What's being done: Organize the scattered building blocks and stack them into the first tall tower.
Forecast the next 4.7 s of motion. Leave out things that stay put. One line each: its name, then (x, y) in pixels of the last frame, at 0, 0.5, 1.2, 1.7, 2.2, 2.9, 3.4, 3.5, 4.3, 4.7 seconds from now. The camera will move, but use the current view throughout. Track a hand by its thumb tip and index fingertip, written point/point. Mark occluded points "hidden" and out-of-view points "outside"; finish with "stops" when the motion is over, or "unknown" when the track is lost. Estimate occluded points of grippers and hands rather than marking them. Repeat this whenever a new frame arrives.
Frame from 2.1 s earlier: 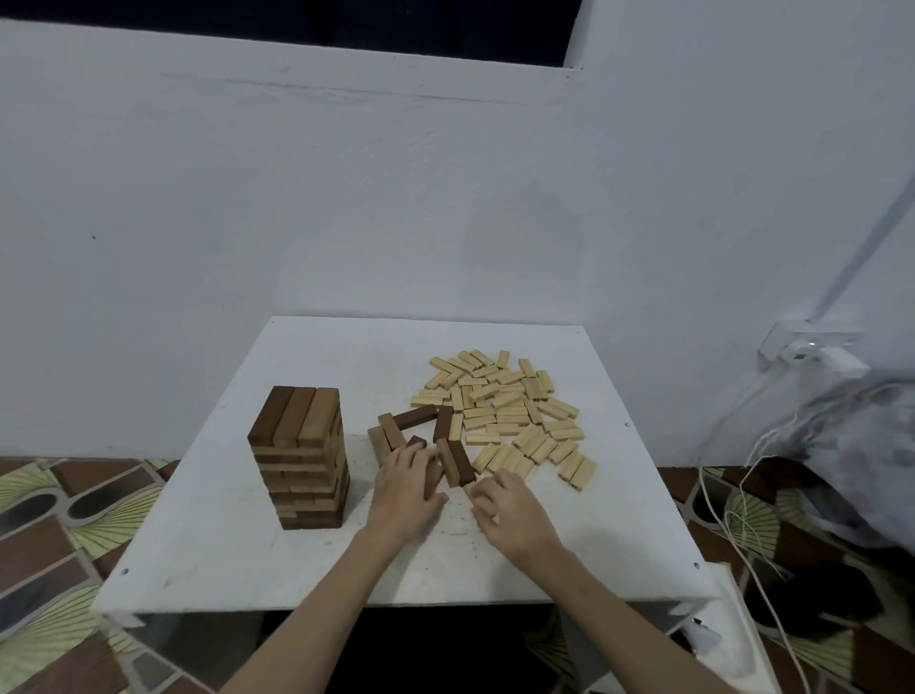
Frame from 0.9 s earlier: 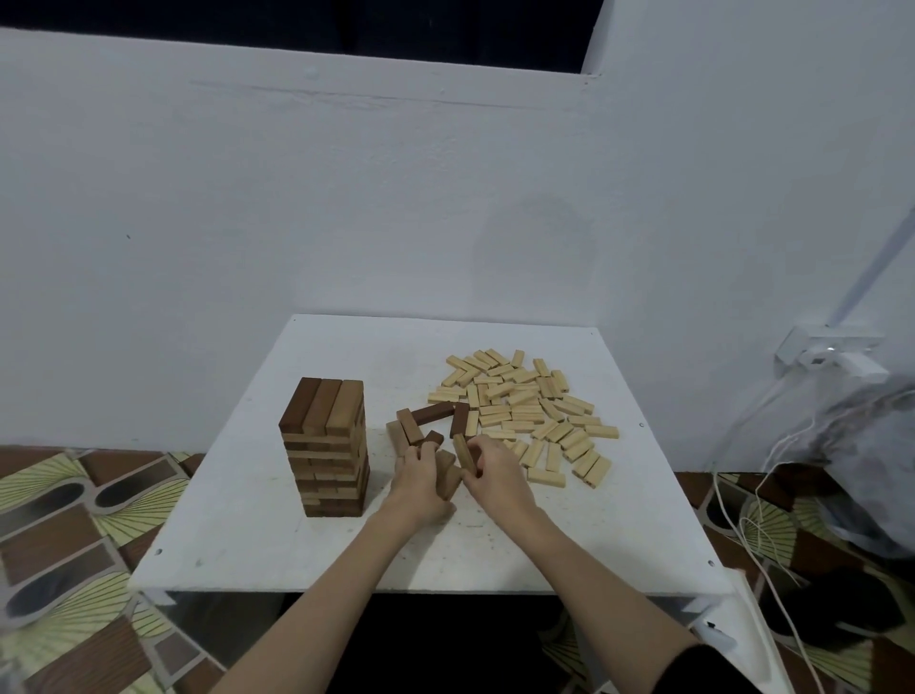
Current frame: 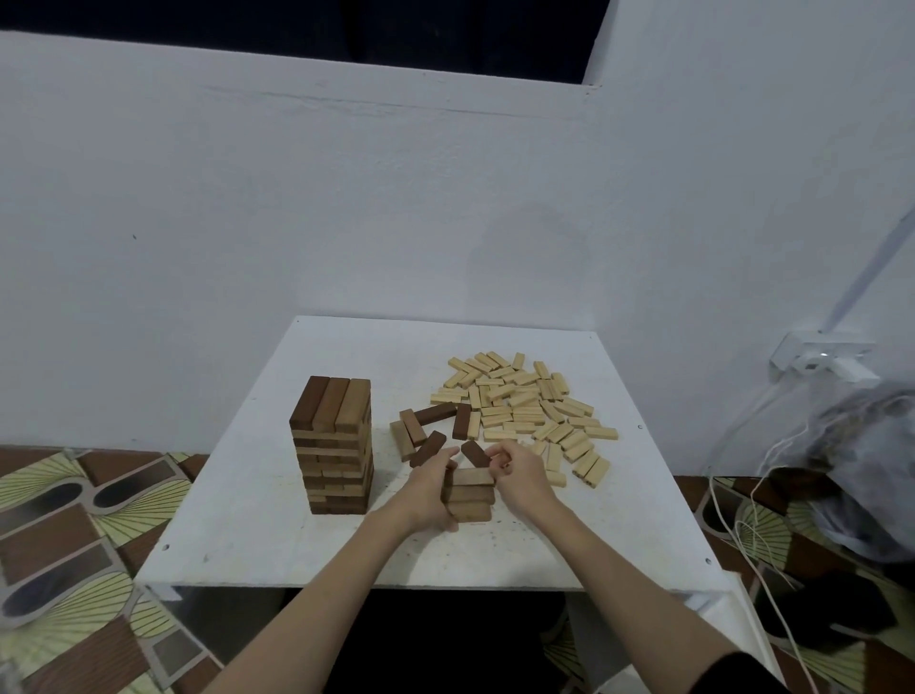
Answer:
left hand: (462, 530)/(458, 448) (461, 534)/(454, 453) (451, 536)/(444, 459) (458, 528)/(444, 455) (457, 526)/(437, 463) (447, 512)/(429, 466) (449, 509)/(431, 469) (449, 510)/(430, 468) (444, 505)/(425, 466) (443, 505)/(427, 468)
right hand: (502, 467)/(487, 458) (512, 485)/(493, 466) (503, 497)/(487, 476) (504, 503)/(497, 477) (502, 509)/(500, 482) (491, 506)/(491, 478) (491, 510)/(493, 481) (491, 509)/(493, 481) stops

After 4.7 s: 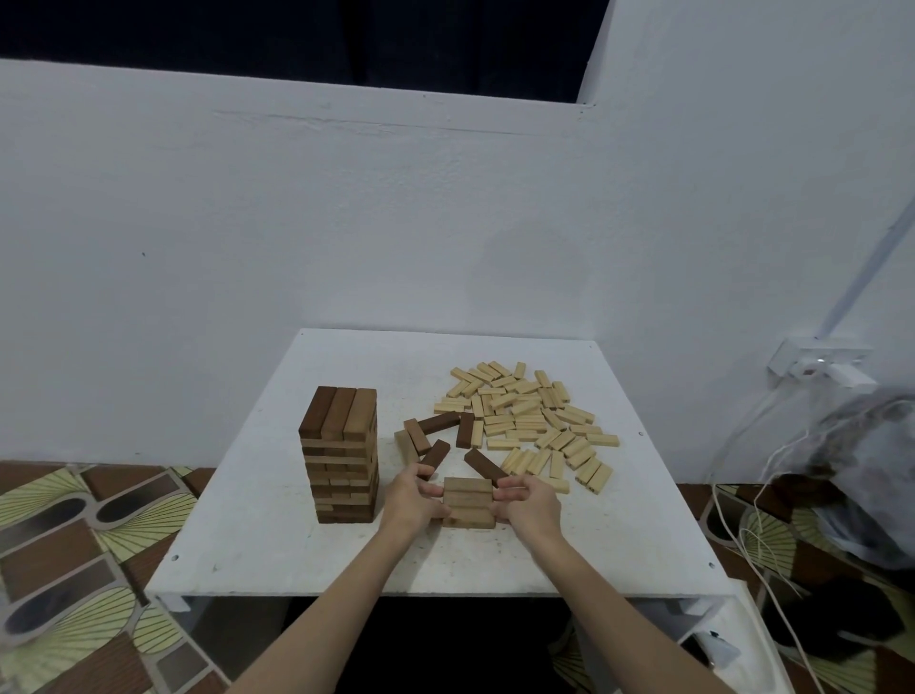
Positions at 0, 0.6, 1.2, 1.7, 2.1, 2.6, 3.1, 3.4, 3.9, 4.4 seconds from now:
light brown wooden block: (467, 485) (467, 485) (468, 485) (470, 482) (474, 466) (490, 426) (454, 362) (388, 361) (348, 377) (345, 382)
light brown wooden block: (467, 499) (467, 499) (467, 499) (470, 497) (474, 481) (489, 442) (452, 377) (387, 377) (346, 391) (343, 396)
light brown wooden block: (469, 517) (468, 516) (468, 517) (469, 515) (474, 500) (489, 461) (451, 396) (387, 395) (344, 409) (342, 414)
left hand: (448, 513)/(432, 477) (447, 514)/(433, 478) (447, 515)/(434, 480) (448, 509)/(436, 477) (452, 494)/(442, 463) (462, 456)/(457, 424) (420, 389)/(416, 356) (351, 388)/(350, 355) (306, 405)/(312, 371) (306, 409)/(310, 377)
right hand: (490, 512)/(496, 489) (490, 510)/(497, 488) (489, 509)/(497, 488) (492, 512)/(497, 488) (497, 494)/(505, 474) (511, 455)/(523, 434) (478, 393)/(488, 370) (414, 391)/(424, 368) (369, 404)/(381, 382) (366, 408)/(378, 387)

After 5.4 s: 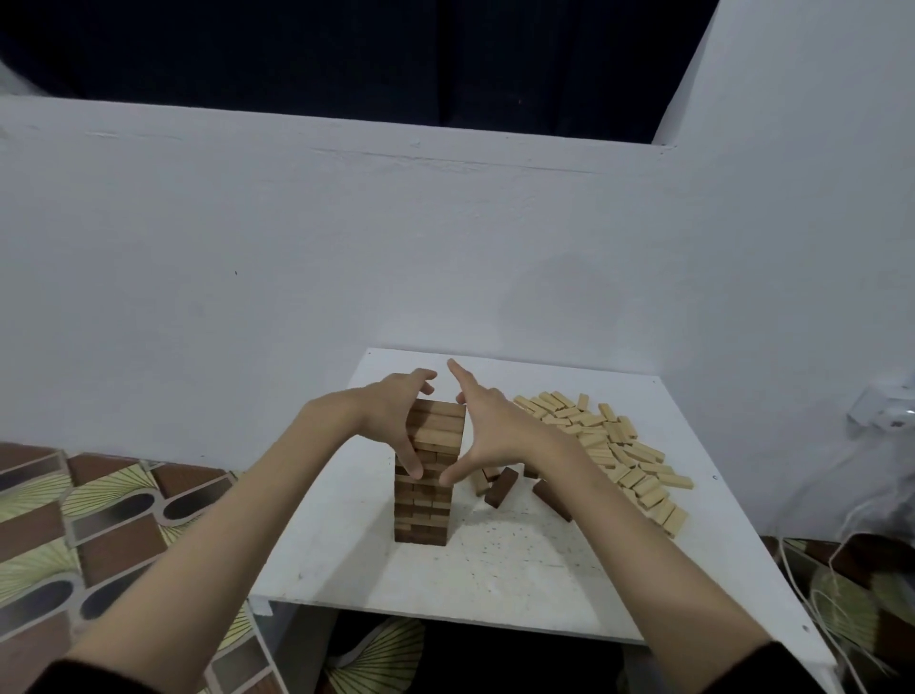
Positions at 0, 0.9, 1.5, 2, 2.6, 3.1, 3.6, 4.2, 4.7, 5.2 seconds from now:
left hand: (422, 476)/(435, 373) (415, 474)/(435, 375) (410, 478)/(429, 376) (416, 474)/(432, 376) (390, 358)/(404, 360) (364, 381)/(403, 381) (371, 383)/(413, 383) (387, 369)/(398, 374) (421, 469)/(411, 385) (427, 470)/(421, 388)
right hand: (436, 484)/(448, 359) (436, 472)/(441, 359) (421, 476)/(429, 361) (419, 472)/(427, 360) (478, 371)/(491, 358) (475, 403)/(472, 391) (467, 401)/(468, 389) (480, 388)/(489, 380) (441, 469)/(475, 379) (440, 469)/(470, 384)

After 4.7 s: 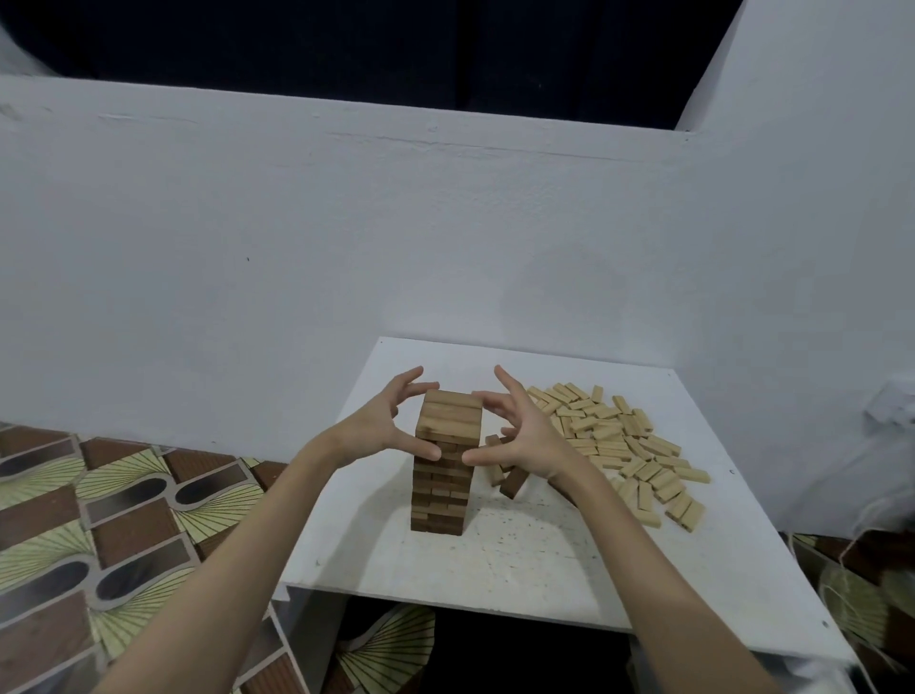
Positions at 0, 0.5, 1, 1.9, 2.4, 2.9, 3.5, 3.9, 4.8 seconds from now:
dark brown wooden block: (513, 482) (513, 482) (513, 482) (513, 482) (513, 482) (524, 477) (535, 472) (549, 503) (545, 482)
dark brown wooden block: (560, 489) (560, 489) (560, 489) (560, 489) (560, 489) (579, 488) (569, 491) stops
dark brown wooden block: (547, 451) (547, 451) (547, 451) (547, 451) (547, 451) (547, 451) (547, 451) (547, 451) (580, 504)
left hand: (443, 458)/(429, 374) (448, 459)/(440, 377) (446, 459)/(435, 376) (425, 349)/(428, 345) (579, 371)/(573, 345) (557, 470)/(552, 462) (526, 485)/(525, 460) (545, 497)/(538, 484) (548, 495)/(541, 461)
right hand: (462, 459)/(495, 369) (460, 459)/(490, 374) (460, 457)/(489, 373) (518, 387)/(530, 363) (612, 424)/(609, 412) (588, 484)/(577, 478) (576, 509)/(570, 477) (557, 511)/(569, 485) (546, 518)/(577, 470)

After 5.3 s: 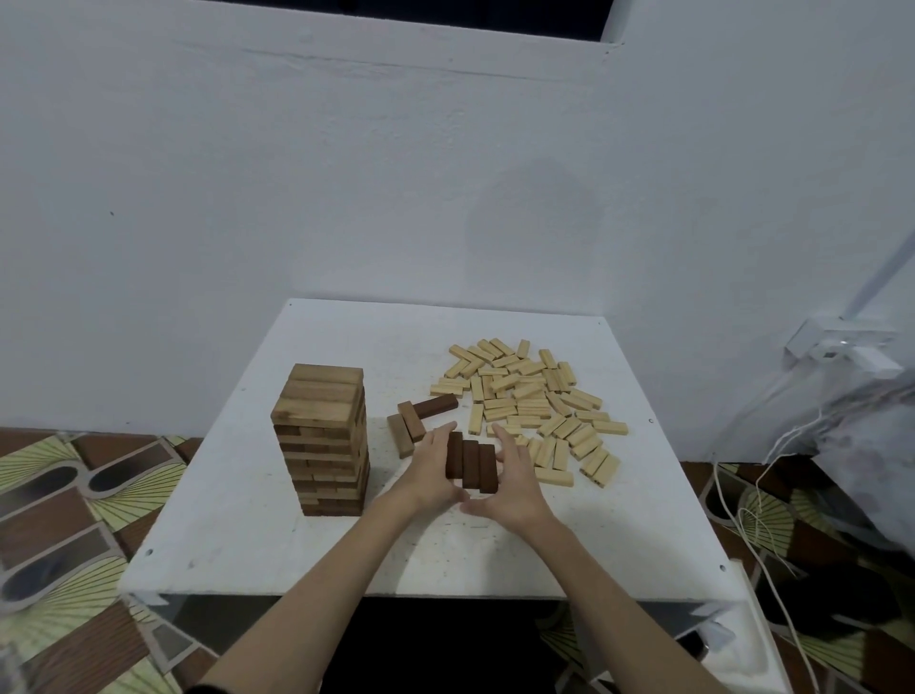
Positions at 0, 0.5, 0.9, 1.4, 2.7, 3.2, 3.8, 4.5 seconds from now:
dark brown wooden block: (455, 455) (459, 459) (457, 458) (456, 476) (446, 480) (448, 480) (449, 479) (482, 443)
dark brown wooden block: (472, 464) (471, 463) (471, 464) (469, 482) (463, 483) (465, 482) (466, 481) (500, 446)
dark brown wooden block: (488, 468) (487, 465) (486, 464) (484, 479) (481, 483) (482, 482) (483, 481) (519, 446)
left hand: (474, 502)/(455, 422) (478, 501)/(462, 408) (470, 495)/(462, 413) (466, 516)/(467, 437) (461, 514)/(449, 433) (464, 515)/(453, 434) (468, 512)/(456, 434) (502, 479)/(492, 393)
right hand: (455, 506)/(492, 421) (473, 496)/(482, 406) (475, 498)/(472, 412) (461, 512)/(465, 421) (466, 513)/(479, 423) (465, 515)/(474, 426) (462, 510)/(469, 425) (496, 476)/(501, 381)

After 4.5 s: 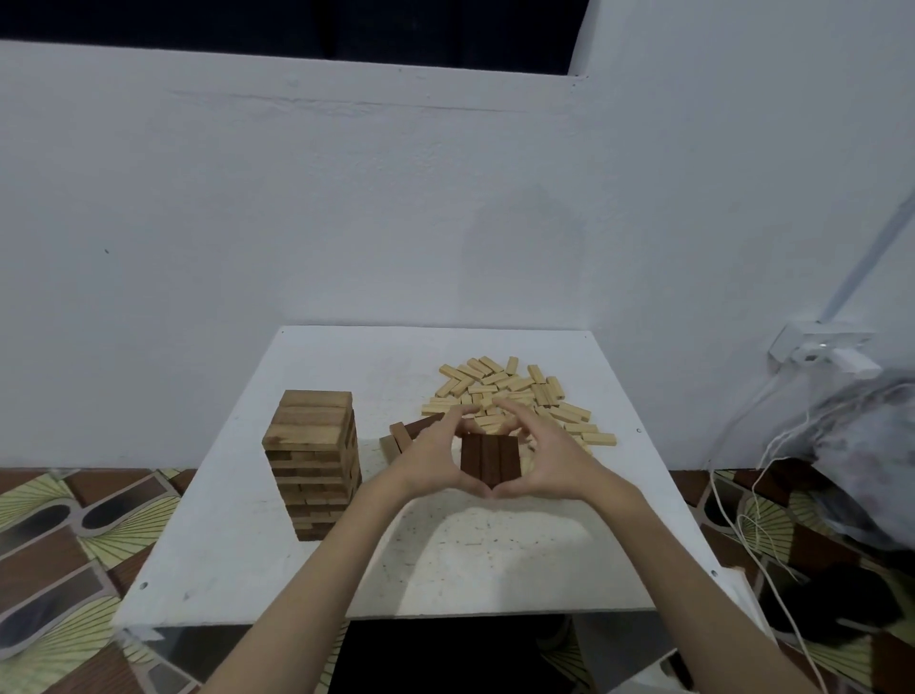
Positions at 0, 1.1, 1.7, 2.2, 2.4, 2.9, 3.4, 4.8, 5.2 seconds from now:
dark brown wooden block: (472, 458) (295, 397) (295, 405) stops
dark brown wooden block: (490, 461) (311, 400) (311, 407) stops
dark brown wooden block: (509, 459) (333, 400) stops
left hand: (493, 494)/(480, 409) (297, 442)/(313, 345) (298, 457)/(312, 349) (299, 452)/(313, 344) (299, 451)/(313, 344) (293, 456)/(306, 342) (295, 456)/(308, 340) (223, 373)/(280, 359) (221, 366)/(275, 363)
right hand: (486, 490)/(488, 396) (295, 434)/(317, 323) (293, 448)/(314, 329) (304, 448)/(314, 329) (304, 448)/(314, 330) (290, 447)/(300, 328) (286, 449)/(294, 332) (299, 398)/(349, 366) (302, 398)/(357, 367)

